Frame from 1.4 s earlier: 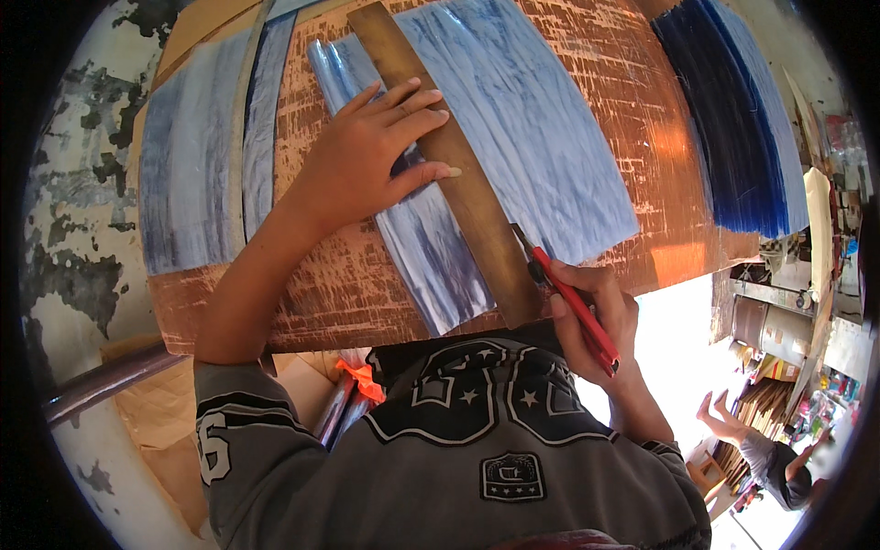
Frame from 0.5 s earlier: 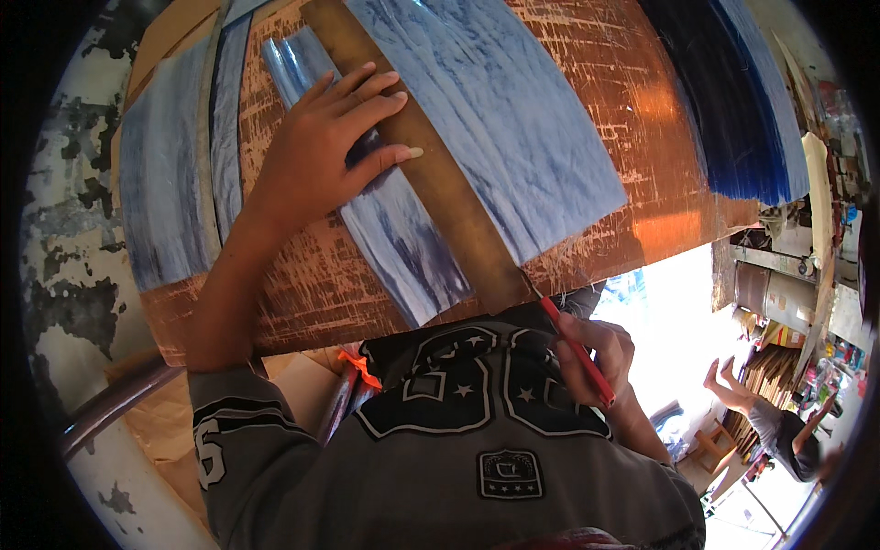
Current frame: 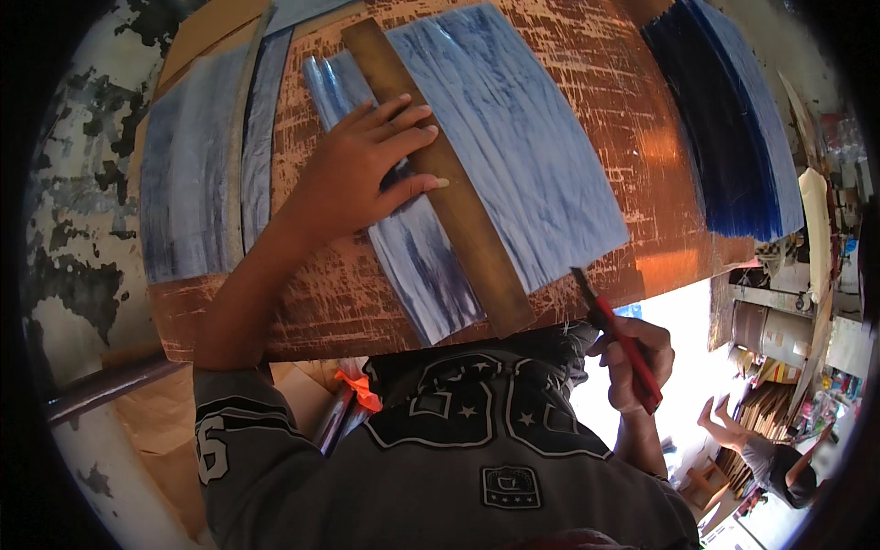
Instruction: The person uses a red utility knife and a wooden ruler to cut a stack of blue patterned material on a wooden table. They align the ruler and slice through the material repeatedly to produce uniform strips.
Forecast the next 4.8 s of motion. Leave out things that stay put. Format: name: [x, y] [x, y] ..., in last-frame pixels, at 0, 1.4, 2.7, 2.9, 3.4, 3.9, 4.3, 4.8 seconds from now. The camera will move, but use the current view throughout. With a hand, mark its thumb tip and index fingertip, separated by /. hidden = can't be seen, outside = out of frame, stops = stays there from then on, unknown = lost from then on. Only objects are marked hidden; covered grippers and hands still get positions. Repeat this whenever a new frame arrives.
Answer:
red utility knife: [619, 341] [452, 46] [447, 42] [451, 40] [436, 44] [460, 74] [494, 128] [535, 219]
right hand: [610, 346]/[617, 325] [429, 31]/[428, 24] [426, 36]/[424, 24] [428, 33]/[428, 27] [415, 41]/[412, 31] [440, 71]/[435, 63] [477, 121]/[468, 112] [522, 209]/[514, 186]

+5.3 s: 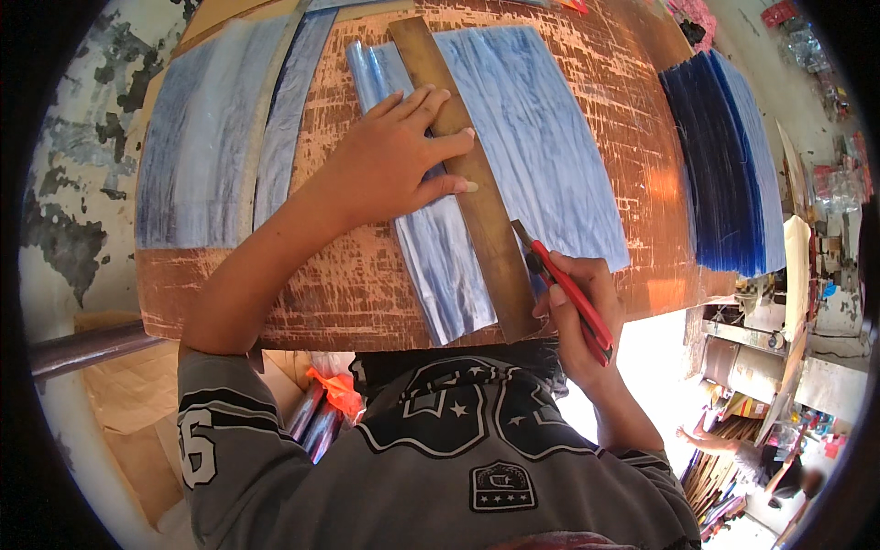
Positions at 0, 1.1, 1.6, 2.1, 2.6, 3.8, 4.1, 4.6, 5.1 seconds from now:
red utility knife: [567, 293] [607, 336] [641, 293] [617, 85] [599, 77] stops
wooden ruler: [470, 176] [470, 186] [465, 175] [465, 172] [462, 172] [464, 169] [467, 170] [462, 178] [454, 185]
left hand: [461, 185]/[466, 134] [454, 181]/[461, 130] [455, 183]/[458, 134] [456, 182]/[460, 135] [452, 184]/[457, 138] [449, 172]/[453, 135] [449, 168]/[451, 131] [448, 166]/[441, 125] [444, 163]/[440, 119]
right hand: [557, 287]/[554, 261] [599, 350]/[600, 316] [622, 301]/[630, 262] [600, 74]/[602, 41] [585, 71]/[586, 46] [580, 68]/[599, 43] [581, 72]/[600, 39] [578, 73]/[594, 43] [579, 74]/[594, 44]

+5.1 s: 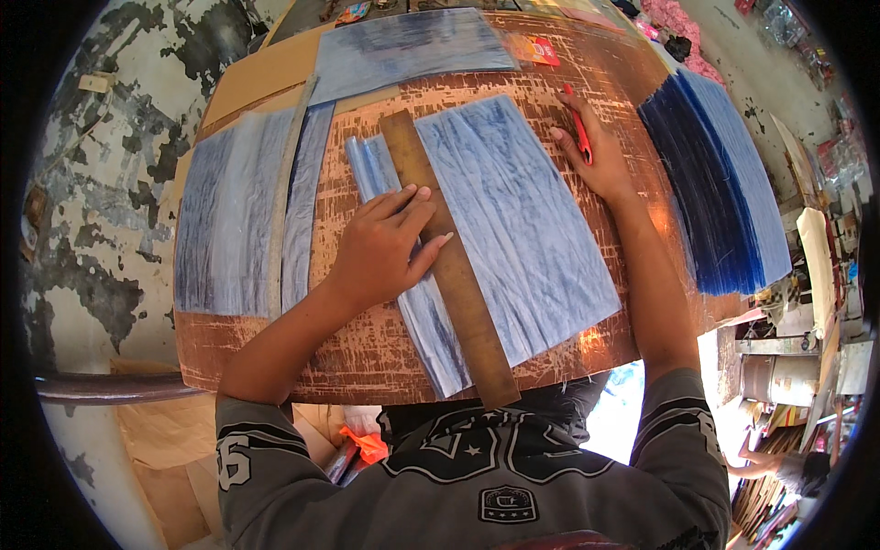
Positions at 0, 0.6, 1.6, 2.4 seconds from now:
left hand: [439, 239]/[431, 200] [440, 237]/[430, 189] [437, 238]/[427, 183] [437, 240]/[428, 181]

